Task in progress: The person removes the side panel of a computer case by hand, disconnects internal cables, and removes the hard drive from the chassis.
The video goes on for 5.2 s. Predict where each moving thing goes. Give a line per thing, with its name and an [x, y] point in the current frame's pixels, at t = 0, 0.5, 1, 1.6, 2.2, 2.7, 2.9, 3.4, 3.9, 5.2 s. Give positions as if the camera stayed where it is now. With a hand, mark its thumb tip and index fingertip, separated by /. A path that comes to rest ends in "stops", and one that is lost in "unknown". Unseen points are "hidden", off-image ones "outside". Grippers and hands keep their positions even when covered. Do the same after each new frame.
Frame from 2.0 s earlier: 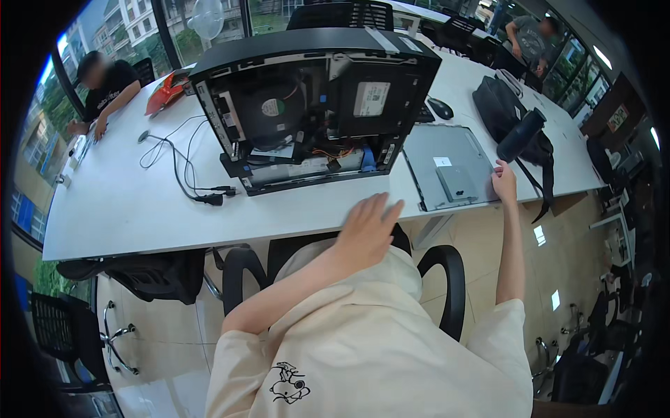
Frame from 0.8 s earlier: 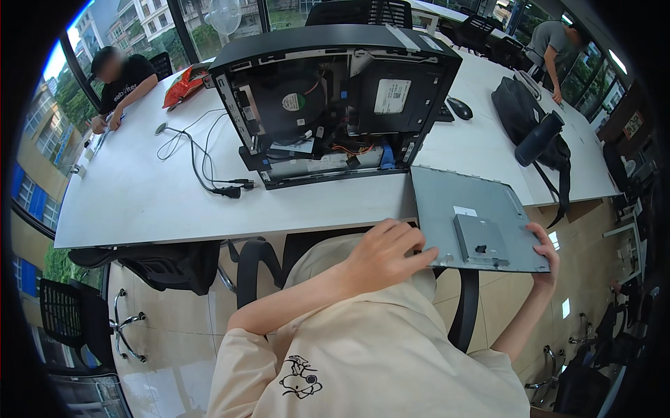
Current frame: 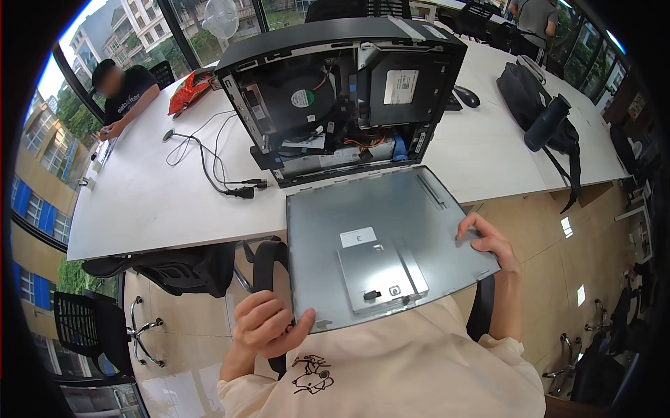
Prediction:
metal side panel: [379, 246] [362, 239] [365, 237] [367, 225] [344, 135] [343, 135] [359, 203] [359, 219] [345, 141] [339, 112]
left hand: [306, 309]/[306, 320] [276, 301]/[282, 298] [293, 296]/[287, 298] [284, 290]/[274, 280] [238, 128]/[217, 116] [235, 127]/[218, 118] [252, 261]/[245, 234] [270, 269]/[258, 273] [221, 112]/[211, 121] [243, 100]/[228, 80]
right hand: [478, 249]/[461, 236] [458, 245]/[438, 232] [462, 244]/[441, 229] [490, 206]/[474, 198] [469, 93]/[467, 99] [474, 90]/[469, 101] [485, 184]/[481, 193] [474, 202]/[498, 223] [460, 70]/[475, 58] [423, 49]/[436, 31]

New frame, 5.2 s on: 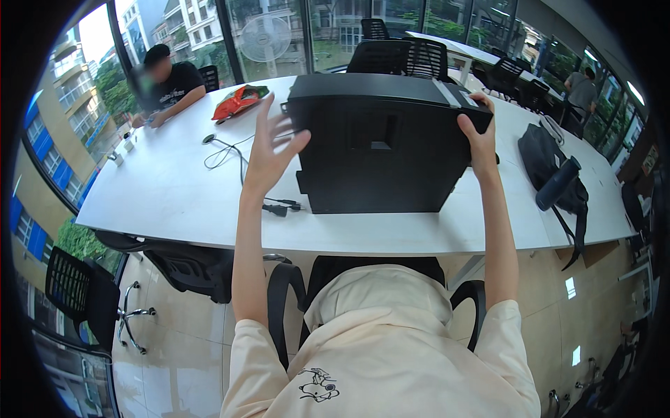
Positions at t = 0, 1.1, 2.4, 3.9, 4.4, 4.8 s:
black computer case: [385, 136] [366, 144] [342, 156] [346, 154] [352, 156] [352, 157]
metal side panel: [379, 157] [361, 158] [354, 164] [360, 164] stops
black power cord: [240, 167] [235, 178] [218, 194] [230, 193] [240, 196] [240, 188]
left hand: [304, 130]/[291, 107] [273, 219]/[265, 203] [291, 184]/[291, 181] [306, 193]/[306, 191] [316, 195]/[316, 187] [314, 192]/[314, 186]
right hand: [458, 114]/[471, 96] [297, 93]/[315, 48] [308, 104]/[309, 79] [314, 97]/[313, 76] stops

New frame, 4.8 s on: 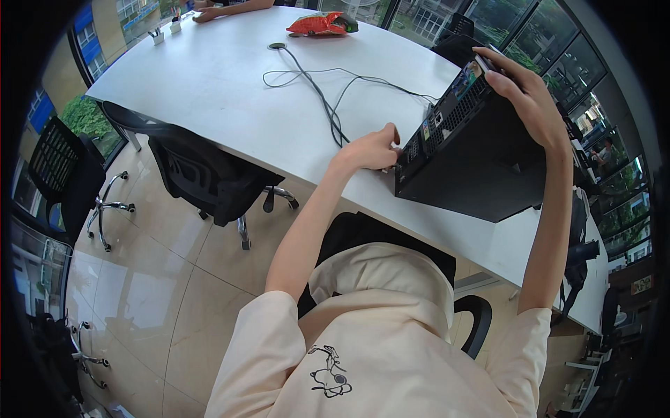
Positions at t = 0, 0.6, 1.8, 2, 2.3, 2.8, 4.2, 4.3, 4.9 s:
thin black USB cables: [343, 92] [343, 92] [339, 95] [341, 93] [341, 90] [352, 94] [356, 98] [356, 99] [370, 75]
left hand: [394, 152]/[392, 146] [373, 173]/[368, 161] [361, 162]/[373, 142] [357, 154]/[372, 143] [353, 127]/[357, 124] [395, 126]/[394, 123] [424, 130]/[423, 122] [428, 128]/[427, 122] [395, 101]/[401, 95]

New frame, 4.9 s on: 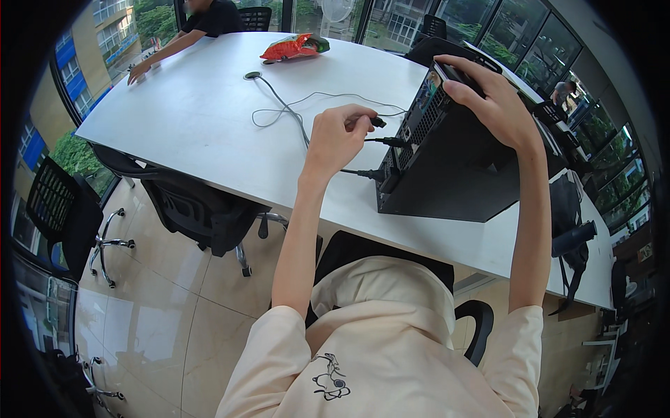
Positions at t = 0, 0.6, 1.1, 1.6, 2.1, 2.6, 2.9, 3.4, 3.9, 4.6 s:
black computer case: [452, 146] [453, 149] [452, 146] [453, 148] [453, 147] [454, 147] [456, 146] [471, 151] [484, 157] [490, 163]
metal side panel: [461, 162] [460, 164] [459, 162] [461, 164] [461, 163] [463, 163] [463, 162] [474, 165] [478, 173] [481, 177]
thin black USB cables: [340, 97] [323, 133] [322, 134] [321, 134] [324, 129] [332, 125] [335, 124] [338, 135] stops
left hand: [366, 121]/[372, 114] [374, 130]/[382, 126] [379, 132]/[385, 130] [386, 134]/[386, 131] [391, 132]/[388, 131] [391, 134]/[389, 136] [395, 136]/[386, 126] [407, 134]/[409, 115] [488, 133]/[492, 103] [448, 91]/[452, 75]
right hand: [449, 87]/[444, 60] [450, 85]/[443, 59] [450, 86]/[443, 60] [450, 85]/[443, 59] [450, 85]/[443, 61] [446, 88]/[441, 59] [444, 87]/[440, 59] [518, 110]/[510, 84] [566, 151]/[545, 131] [565, 180]/[548, 161]

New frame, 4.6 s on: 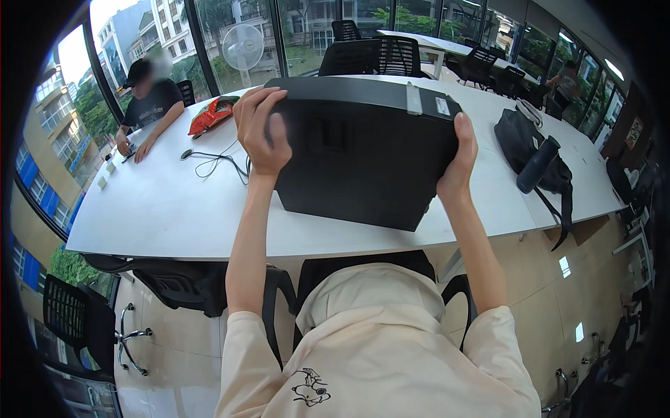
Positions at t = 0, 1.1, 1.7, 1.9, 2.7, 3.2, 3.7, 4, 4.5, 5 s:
black computer case: [361, 146] [332, 148] [312, 150] [293, 150] [278, 141] [269, 138] [266, 140] stops
metal side panel: [358, 163] [321, 160] hidden hidden hidden hidden hidden hidden hidden hidden
left hand: [283, 111]/[285, 95] [396, 234]/[330, 196] [325, 234]/[287, 179] [306, 231]/[288, 189] [309, 199]/[259, 183] [301, 196]/[256, 181] stops
right hand: [461, 115]/[444, 106] [389, 145]/[423, 103] [318, 166]/[325, 108] [289, 165]/[299, 111] [256, 158]/[265, 110] [258, 158]/[259, 109] [249, 145]/[258, 108] [236, 132]/[259, 108] stops

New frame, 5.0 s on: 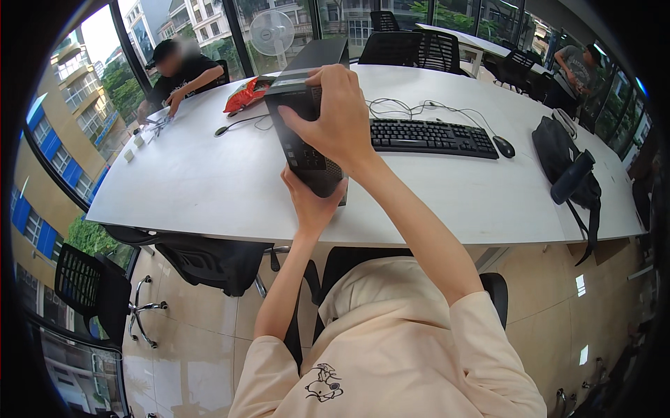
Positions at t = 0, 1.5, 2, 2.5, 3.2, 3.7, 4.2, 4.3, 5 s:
black computer case: [309, 120] [312, 121] [318, 117] [324, 106] [387, 132] [395, 136] [408, 131] [412, 134] [414, 138]
metal side panel: hidden hidden hidden hidden [366, 145] [385, 156] [404, 149] [411, 150] [409, 151]
left hand: [344, 182]/[295, 158] [343, 183]/[295, 158] [336, 184]/[301, 160] [327, 193]/[304, 160] [292, 108]/[287, 100] [300, 60]/[312, 51] [309, 67]/[323, 60] [320, 69]/[327, 62] [329, 149]/[330, 140]
right hand: [286, 112]/[315, 84] [301, 123]/[312, 86] [299, 121]/[312, 85] [283, 126]/[309, 77] [398, 166]/[433, 102] [457, 178]/[472, 109] [492, 162]/[491, 98] [508, 157]/[496, 96] [384, 72]/[379, 50]

